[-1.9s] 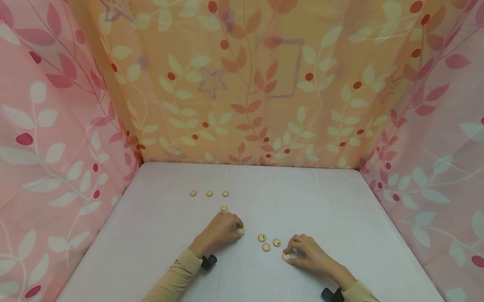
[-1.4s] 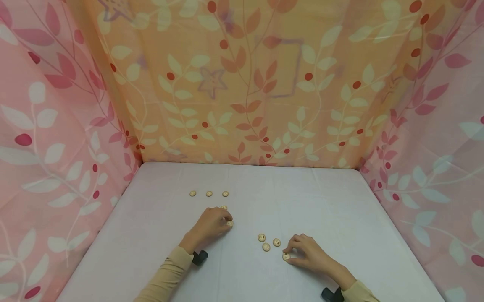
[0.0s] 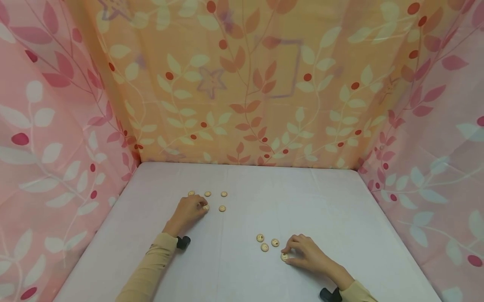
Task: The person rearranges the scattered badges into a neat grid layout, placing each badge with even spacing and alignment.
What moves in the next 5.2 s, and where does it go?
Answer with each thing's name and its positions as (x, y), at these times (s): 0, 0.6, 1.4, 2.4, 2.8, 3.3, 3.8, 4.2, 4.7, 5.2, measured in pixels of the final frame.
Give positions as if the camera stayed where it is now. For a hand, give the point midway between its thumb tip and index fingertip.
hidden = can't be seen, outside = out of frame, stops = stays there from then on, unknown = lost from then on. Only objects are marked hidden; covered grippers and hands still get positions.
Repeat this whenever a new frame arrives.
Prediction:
round cream badge with dark mark: (260, 237) (260, 237) (260, 237) (260, 237) (260, 237) (260, 237) (260, 238) (258, 236) (252, 233) (241, 227)
left hand: (205, 209) (205, 208) (208, 208) (240, 227) (251, 234) (260, 240) (261, 242) (259, 240) (253, 235) (241, 228)

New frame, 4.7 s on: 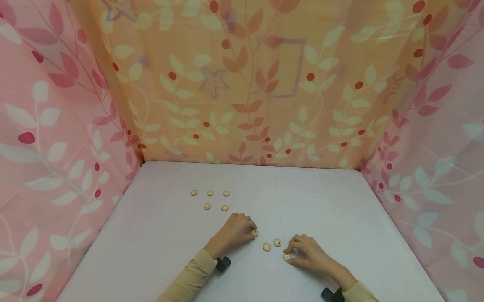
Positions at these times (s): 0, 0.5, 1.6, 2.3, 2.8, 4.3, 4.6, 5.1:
round cream badge with dark mark: (254, 232) (244, 226) (217, 215) (201, 208) (193, 205) stops
left hand: (255, 234) (244, 228) (216, 216) (200, 210) (192, 207) (194, 204) (199, 204) (211, 208)

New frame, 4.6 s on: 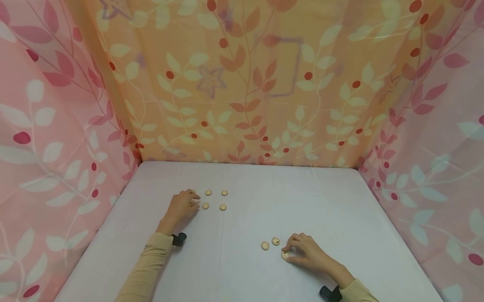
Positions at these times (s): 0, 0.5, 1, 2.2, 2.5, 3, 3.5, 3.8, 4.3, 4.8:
round cream badge: (265, 246) (265, 246) (265, 246) (265, 246) (265, 246) (265, 245) (260, 241) (253, 237) (240, 231) (226, 225)
left hand: (197, 204) (209, 208) (225, 215) (261, 240) (266, 245) (267, 247) (261, 243) (253, 239) (241, 231) (226, 226)

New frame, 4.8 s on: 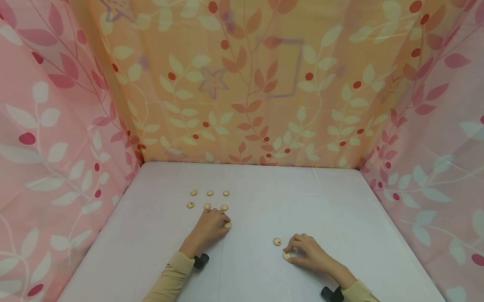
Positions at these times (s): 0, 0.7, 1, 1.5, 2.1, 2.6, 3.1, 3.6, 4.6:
round cream badge with dark mark: (277, 241) (277, 241) (277, 241) (277, 241) (277, 241) (277, 241) (277, 242) (277, 242) (264, 232)
left hand: (227, 227) (222, 226) (223, 226) (233, 228) (256, 234) (270, 239) (278, 243) (278, 246) (265, 235)

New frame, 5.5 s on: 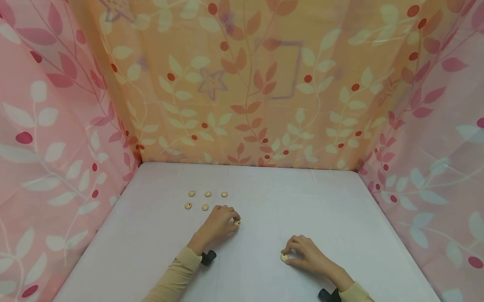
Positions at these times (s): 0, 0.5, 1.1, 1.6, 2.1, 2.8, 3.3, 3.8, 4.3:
round cream badge with dark mark: (237, 221) (225, 219) (208, 217) (195, 219) (186, 220) stops
round cream badge: (284, 258) (284, 257) (284, 257) (285, 257) (285, 257) (284, 254) (267, 239) (245, 228) (221, 223)
left hand: (237, 225) (225, 223) (207, 220) (194, 221) (185, 222) stops
right hand: (284, 261) (284, 260) (284, 261) (284, 260) (284, 260) (283, 258) (267, 242) (244, 230) (220, 225)

